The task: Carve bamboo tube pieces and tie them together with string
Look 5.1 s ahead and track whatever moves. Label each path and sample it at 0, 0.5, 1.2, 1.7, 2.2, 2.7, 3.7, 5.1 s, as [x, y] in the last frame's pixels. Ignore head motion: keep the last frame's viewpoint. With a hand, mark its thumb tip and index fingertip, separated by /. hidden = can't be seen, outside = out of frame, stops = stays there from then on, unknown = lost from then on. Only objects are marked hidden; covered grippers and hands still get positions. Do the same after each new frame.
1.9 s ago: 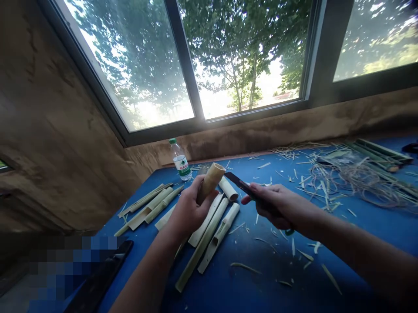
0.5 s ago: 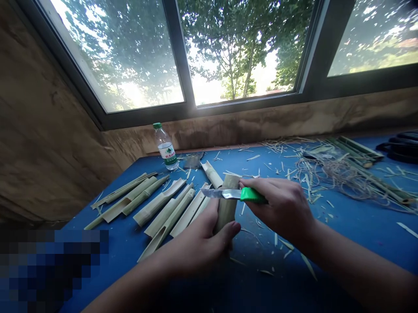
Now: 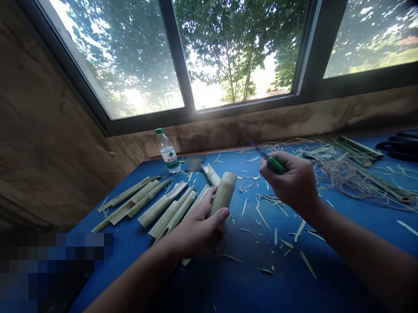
bamboo tube with slanted cut: [219, 207] [222, 208] [223, 209] [222, 214] [224, 215] [210, 211] [213, 222] [200, 203]
green-handled knife: [270, 160] [261, 176] [274, 157] [268, 161] [264, 164] [262, 163] [254, 190] [256, 178]
left hand: [233, 209]/[221, 188] [231, 202]/[229, 190] [230, 208]/[231, 186] [217, 202]/[234, 202] [228, 234]/[239, 210] [223, 208]/[224, 196] [228, 199]/[232, 201] [207, 182]/[211, 183]
right hand: [261, 166]/[262, 172] [245, 179]/[244, 181] [262, 164]/[266, 176] [252, 168]/[251, 171] [248, 167]/[250, 175] [248, 166]/[251, 178] [240, 192]/[231, 185] [242, 179]/[246, 188]

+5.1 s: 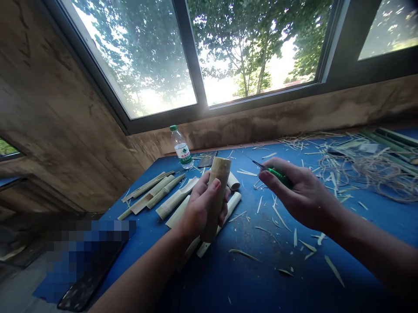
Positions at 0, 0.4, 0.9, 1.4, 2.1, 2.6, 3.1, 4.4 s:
bamboo tube with slanted cut: [216, 197] [215, 196] [210, 185] [153, 184] [144, 210] stops
green-handled knife: [274, 174] [264, 178] [263, 181] [286, 199] [291, 220] stops
split bamboo piece with drilled holes: [212, 197] [212, 197] [212, 197] [212, 197] [212, 197] [209, 197] hidden [233, 231]
left hand: [221, 177]/[225, 178] [219, 177]/[224, 179] [223, 180]/[220, 172] [162, 184]/[156, 175] [209, 203]/[205, 191] [216, 202]/[208, 205] unknown
right hand: [259, 174]/[263, 184] [253, 181]/[263, 198] [252, 185]/[257, 194] [279, 201]/[284, 198] outside unknown

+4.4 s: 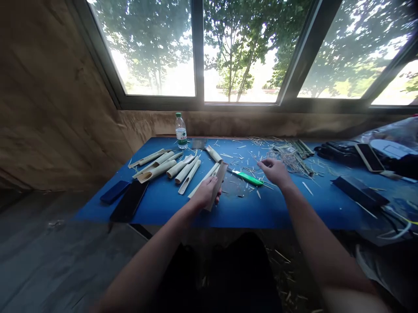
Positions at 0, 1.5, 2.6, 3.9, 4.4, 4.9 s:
split bamboo piece with drilled holes: [216, 186] [217, 152] [225, 155] [227, 154] [220, 152] [222, 153]
piece of thin string: hidden [232, 158] [235, 161] [233, 165] [245, 165] [246, 156]
left hand: [220, 174]/[222, 182] [229, 152]/[226, 156] [235, 160]/[230, 162] [236, 160]/[233, 162] [231, 154]/[229, 157] [232, 156]/[230, 158]
right hand: [256, 165]/[259, 165] [235, 153]/[235, 158] [238, 151]/[233, 153] [233, 163]/[232, 167] [244, 166]/[244, 167] [244, 151]/[244, 153]

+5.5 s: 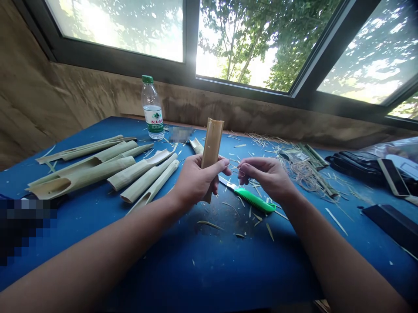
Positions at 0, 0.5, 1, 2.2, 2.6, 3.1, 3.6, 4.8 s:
split bamboo piece with drilled holes: [211, 158] [207, 155] [209, 155] [206, 152] [212, 154] [220, 161] [213, 158] [208, 147]
piece of thin string: [238, 167] [235, 169] [234, 172] [235, 165] [233, 166] [235, 179] [232, 172] [230, 174]
left hand: [235, 162]/[228, 164] [231, 157]/[224, 162] [230, 158]/[224, 163] [228, 156]/[222, 162] [235, 161]/[228, 167] [245, 174]/[234, 177] [232, 164]/[228, 169] [229, 155]/[223, 162]
right hand: [241, 167]/[238, 170] [243, 169]/[238, 173] [234, 178]/[237, 174] [239, 170]/[236, 168] [239, 167]/[234, 167] [234, 179]/[230, 182] [237, 175]/[233, 175] [234, 183]/[231, 158]

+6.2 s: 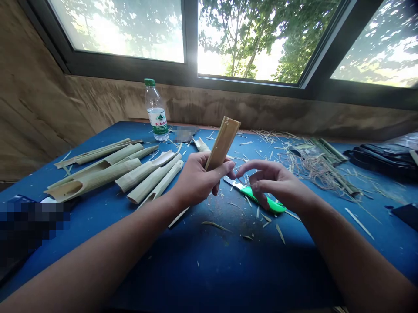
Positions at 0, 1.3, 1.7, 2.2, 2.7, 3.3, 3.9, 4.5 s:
split bamboo piece with drilled holes: [219, 154] [216, 152] [217, 153] [219, 153] [220, 163] [216, 156] [207, 150] [202, 153]
piece of thin string: [235, 176] [240, 177] [239, 183] [237, 191] [239, 189] [236, 197] [232, 190] [235, 179]
left hand: [241, 167]/[233, 170] [237, 164]/[231, 167] [241, 164]/[233, 167] [243, 168]/[236, 170] [249, 169]/[240, 175] [242, 162]/[235, 175] [233, 155]/[232, 165] [231, 153]/[233, 163]
right hand: [251, 190]/[236, 178] [251, 171]/[251, 189] [244, 169]/[258, 191] [239, 179]/[254, 198] [241, 178]/[242, 198] [235, 190]/[255, 203] [239, 178]/[252, 195] [244, 178]/[255, 196]

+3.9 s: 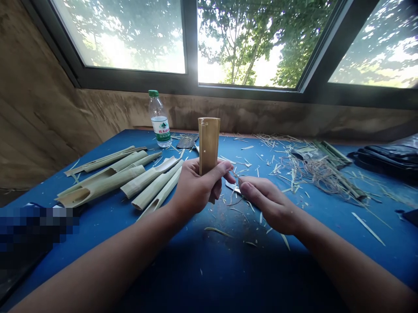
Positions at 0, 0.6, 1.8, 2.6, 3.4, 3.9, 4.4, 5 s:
split bamboo piece with drilled holes: [208, 156] [204, 160] [224, 184] [214, 191] [247, 208] [254, 211] [251, 206] [248, 208]
piece of thin string: [234, 195] [237, 184] [262, 179] [246, 183] [255, 192] [253, 198] [250, 186] [267, 193]
left hand: [234, 161]/[234, 170] [232, 159]/[234, 168] [228, 158]/[236, 177] [246, 170]/[240, 177] [229, 165]/[246, 208] [247, 169]/[243, 211] [251, 175]/[245, 182] [237, 178]/[247, 183]
right hand: [241, 183]/[255, 200] [245, 183]/[258, 201] [270, 180]/[281, 203] [250, 185]/[255, 197] [258, 200]/[264, 216] [256, 207]/[264, 221] [255, 196]/[253, 205] [248, 201]/[258, 178]

